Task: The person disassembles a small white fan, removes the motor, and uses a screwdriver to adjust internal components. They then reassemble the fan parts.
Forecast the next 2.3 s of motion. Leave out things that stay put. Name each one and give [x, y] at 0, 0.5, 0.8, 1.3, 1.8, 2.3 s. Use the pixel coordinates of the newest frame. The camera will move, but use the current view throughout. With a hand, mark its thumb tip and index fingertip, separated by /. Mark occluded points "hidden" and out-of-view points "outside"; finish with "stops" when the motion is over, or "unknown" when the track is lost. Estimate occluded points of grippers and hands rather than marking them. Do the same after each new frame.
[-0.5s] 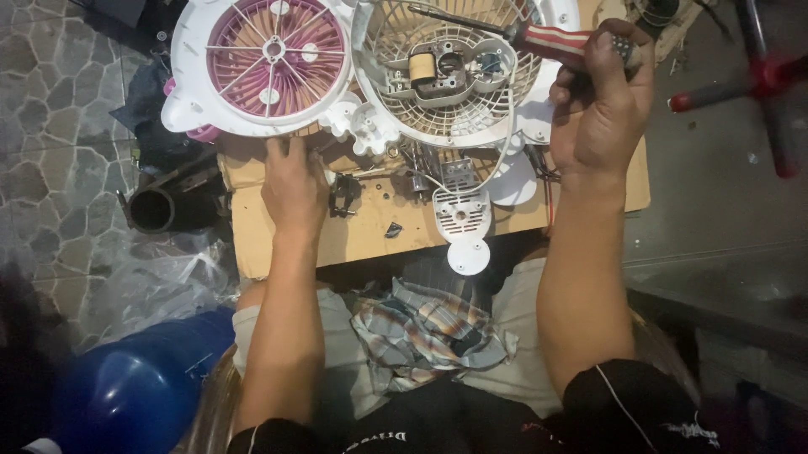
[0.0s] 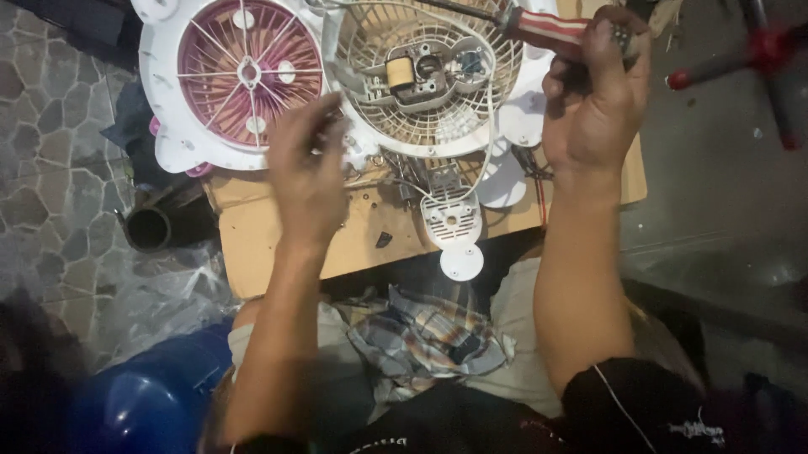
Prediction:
left hand: [340, 129]/[339, 99] [398, 89]/[427, 91] [393, 94]/[423, 98] [383, 106]/[410, 114] [404, 95]/[418, 91] [408, 94]/[413, 93]

